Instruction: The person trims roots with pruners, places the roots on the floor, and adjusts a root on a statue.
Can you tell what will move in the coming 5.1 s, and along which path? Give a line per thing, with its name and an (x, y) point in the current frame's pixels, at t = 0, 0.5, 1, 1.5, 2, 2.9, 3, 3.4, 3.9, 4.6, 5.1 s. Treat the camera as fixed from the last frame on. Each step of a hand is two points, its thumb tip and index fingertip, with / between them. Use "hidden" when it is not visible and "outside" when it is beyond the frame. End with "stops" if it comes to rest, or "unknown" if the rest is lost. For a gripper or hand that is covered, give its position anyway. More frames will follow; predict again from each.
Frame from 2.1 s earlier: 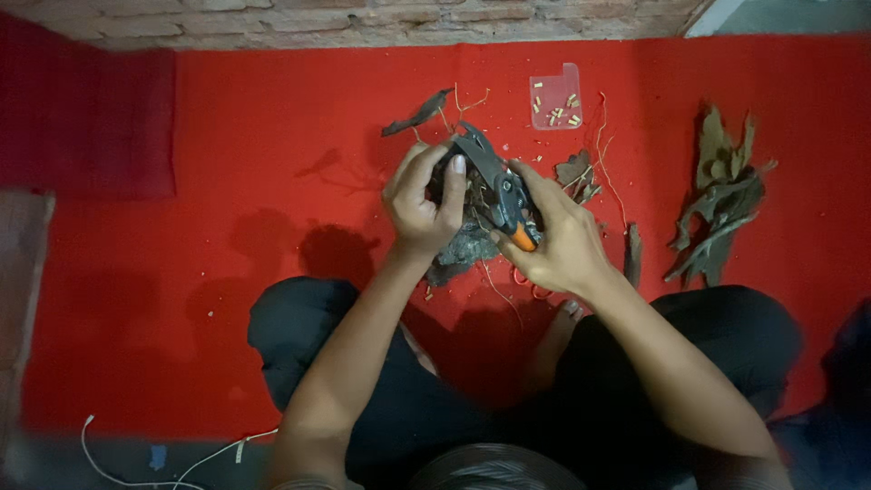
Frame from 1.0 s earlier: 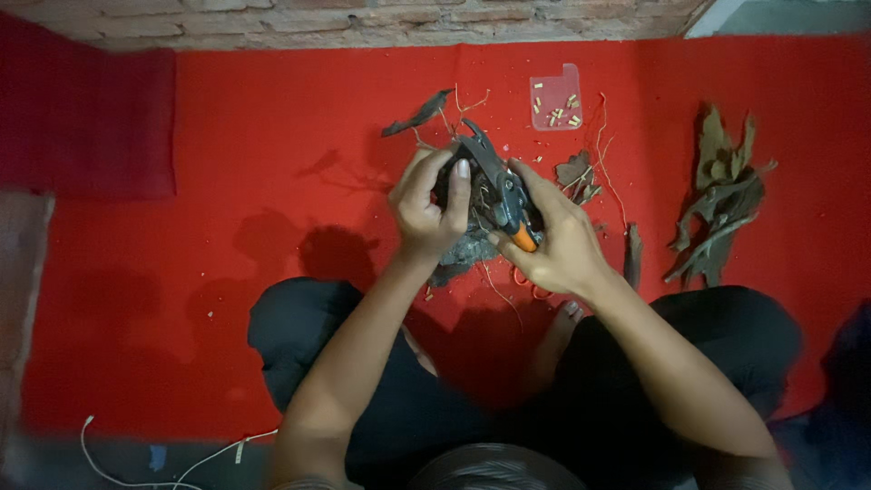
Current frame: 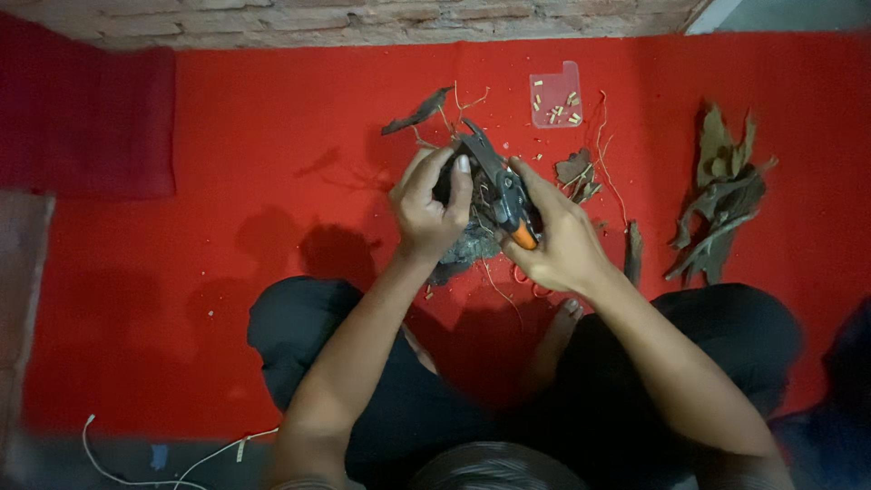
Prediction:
orange and black pruners: (509, 201) (522, 191) (510, 200) (506, 202) (505, 202) (507, 205) (513, 201) (531, 192) (539, 180) (498, 204) (500, 202)
small dark root piece: (450, 163) (455, 159) (445, 161) (447, 162) (450, 161) (452, 162) (454, 160) (439, 146) (447, 142) (424, 134) (429, 135)
left hand: (460, 158)/(463, 153) (459, 157)/(464, 145) (454, 155)/(457, 146) (455, 160)/(460, 149) (462, 157)/(464, 153) (460, 155)/(462, 147) (459, 157)/(462, 144) (425, 147)/(438, 142) (434, 134)/(424, 126) (405, 122)/(407, 103) (414, 125)/(411, 108)
right hand: (506, 239)/(513, 160) (505, 234)/(500, 201) (500, 239)/(513, 153) (498, 241)/(510, 155) (504, 247)/(502, 177) (500, 243)/(494, 180) (502, 243)/(491, 209) (510, 246)/(509, 221) (512, 221)/(517, 201) (499, 246)/(507, 173) (498, 246)/(512, 179)

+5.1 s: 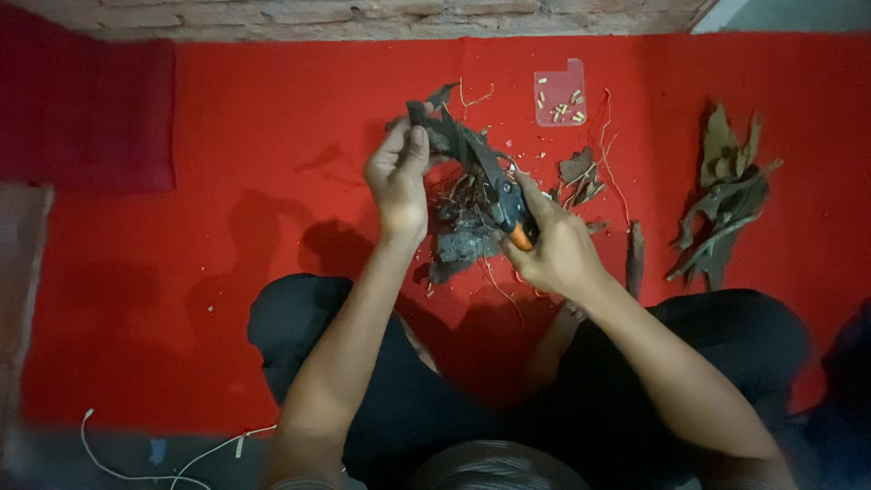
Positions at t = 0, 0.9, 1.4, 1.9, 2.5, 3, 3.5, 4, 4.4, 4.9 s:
orange and black pruners: (505, 201) (581, 162) (570, 168) (566, 170) (561, 173) (498, 233) (577, 155) (656, 177) (653, 162) (736, 139)
small dark root piece: (434, 132) (443, 153) (446, 155) (449, 155) (449, 157) (413, 184) (383, 183) (477, 246) (514, 288) (493, 281)
left hand: (420, 122)/(416, 105) (423, 144)/(420, 151) (429, 150)/(430, 155) (438, 147)/(439, 152) (439, 152)/(444, 162) (399, 171)/(408, 175) (371, 168)/(378, 174) (483, 254)/(485, 255) (507, 292)/(511, 292) (496, 287)/(496, 285)
right hand: (502, 246)/(518, 178) (552, 187)/(560, 181) (539, 191)/(545, 185) (537, 191)/(542, 181) (536, 194)/(540, 187) (505, 262)/(493, 223) (558, 188)/(576, 137) (647, 177)/(650, 201) (641, 154)/(642, 171) (750, 104)/(731, 100)

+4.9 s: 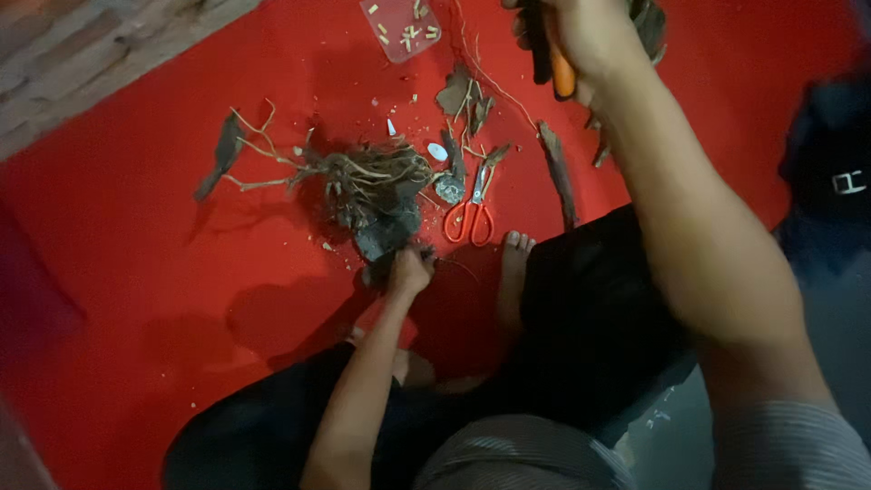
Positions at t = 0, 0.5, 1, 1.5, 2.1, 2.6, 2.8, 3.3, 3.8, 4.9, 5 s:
orange and black pruners: (547, 34) (529, 6) outside outside (366, 13) (275, 168) (289, 205) (294, 246) (283, 247) (295, 294) (299, 291)
long pointed dark root piece: (453, 155) (451, 147) (456, 145) (492, 129) (291, 158) (106, 252) (112, 249) (80, 262) (49, 289) (119, 312) (132, 307)
left hand: (430, 259)/(430, 255) (464, 170)/(456, 162) (459, 168)/(452, 156) (483, 164)/(486, 150) (344, 196)/(333, 159) (220, 241)/(166, 194) (215, 229)/(158, 187) (84, 244)/(111, 201) (84, 257)/(96, 225) (71, 264)/(141, 272) (89, 260)/(146, 271)
right hand: outside outside outside outside (332, 75)/(330, 28) (280, 245)/(268, 192) (320, 272)/(267, 186) (327, 286)/(291, 201) (320, 281)/(279, 206) (328, 330)/(271, 281) (339, 330)/(279, 292)

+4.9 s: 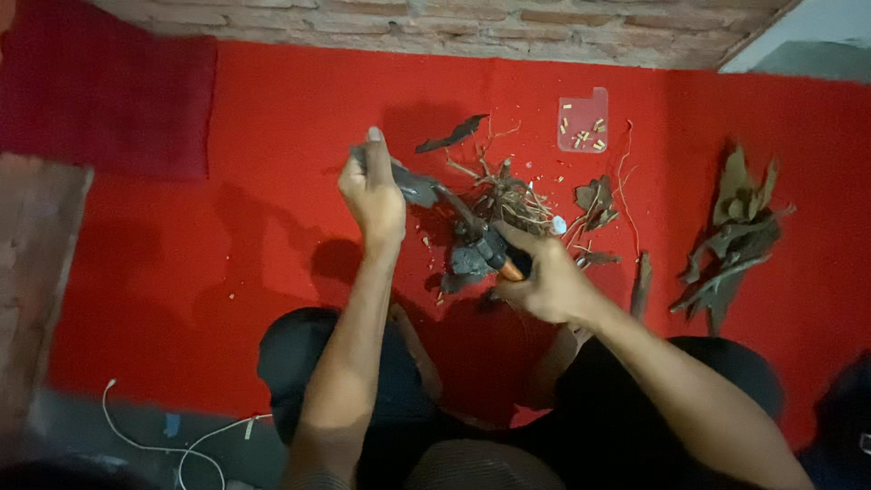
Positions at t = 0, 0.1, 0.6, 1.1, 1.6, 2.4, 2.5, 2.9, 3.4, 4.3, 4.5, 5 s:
long pointed dark root piece: (406, 181) (405, 183) (408, 183) (411, 188) (412, 190) (411, 189) (411, 189) (417, 197) (401, 184) stops
left hand: (372, 135)/(392, 168) (373, 140)/(391, 169) (380, 145)/(399, 168) (390, 156)/(400, 175) (385, 151)/(398, 166) (393, 154)/(402, 170) (395, 151)/(403, 169) (423, 155)/(419, 176) (381, 138)/(387, 164) (371, 140)/(390, 164) stops
right hand: (495, 284)/(479, 227) (501, 289)/(478, 237) (496, 275)/(500, 217) (514, 284)/(501, 280) (499, 275)/(502, 218) (497, 271)/(490, 229) (506, 289)/(493, 247) (507, 289)/(507, 283) (507, 276)/(501, 219) (498, 274)/(500, 215) stops

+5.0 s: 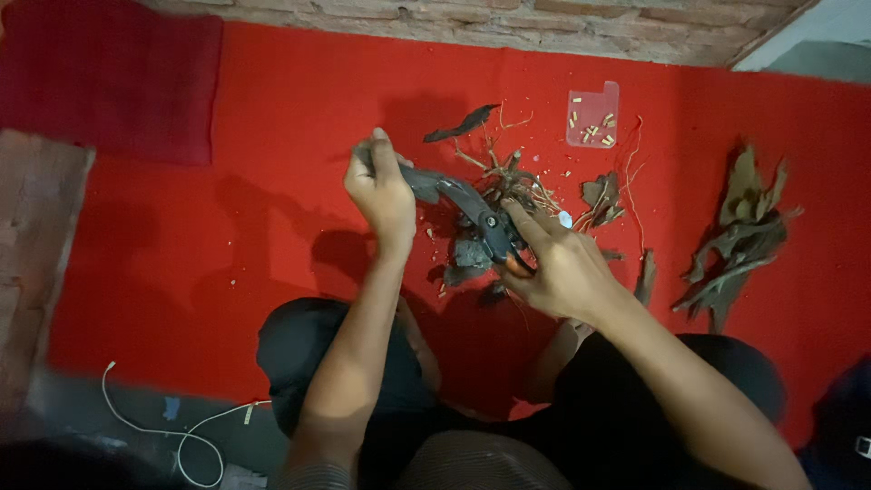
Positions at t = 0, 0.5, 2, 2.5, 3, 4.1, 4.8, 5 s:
right hand: (504, 268)/(507, 208) (506, 265)/(509, 208) (510, 260)/(512, 206) (506, 267)/(509, 207) (507, 264)/(509, 207) (507, 265)/(504, 212) (510, 278)/(511, 256) (503, 273)/(499, 223)

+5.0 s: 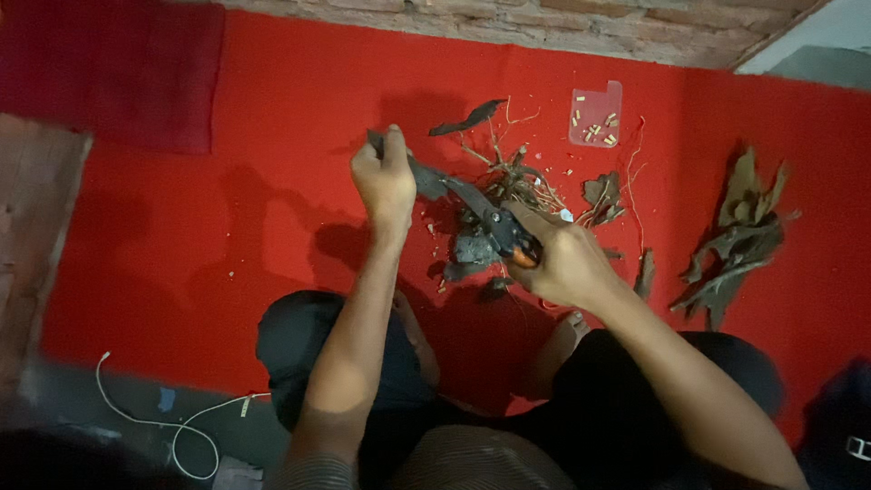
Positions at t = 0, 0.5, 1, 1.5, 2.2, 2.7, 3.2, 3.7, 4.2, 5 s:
orange and black pruners: (502, 227) (505, 233) (502, 231) (503, 226) (667, 135) (689, 180) (646, 200) (631, 185) (629, 176) (627, 170)
long pointed dark root piece: (418, 173) (423, 176) (420, 177) (429, 182) (453, 177) (505, 223) (475, 254) (454, 276) (444, 267) (440, 250)
left hand: (391, 132)/(403, 148) (410, 134)/(419, 155) (415, 133)/(417, 152) (445, 142)/(438, 161) (469, 150)/(463, 158) (523, 229)/(509, 239) (404, 217)/(402, 238) (468, 288)/(458, 282) (459, 274)/(447, 276) (494, 287)/(491, 276)
right hand: (509, 266)/(506, 216) (515, 264)/(500, 243) (505, 275)/(504, 214) (499, 266)/(494, 206) (628, 150)/(642, 139) (699, 145)/(687, 148) (640, 166)/(639, 164) (620, 171)/(616, 168) (615, 172)/(610, 172) (609, 169)/(602, 179)

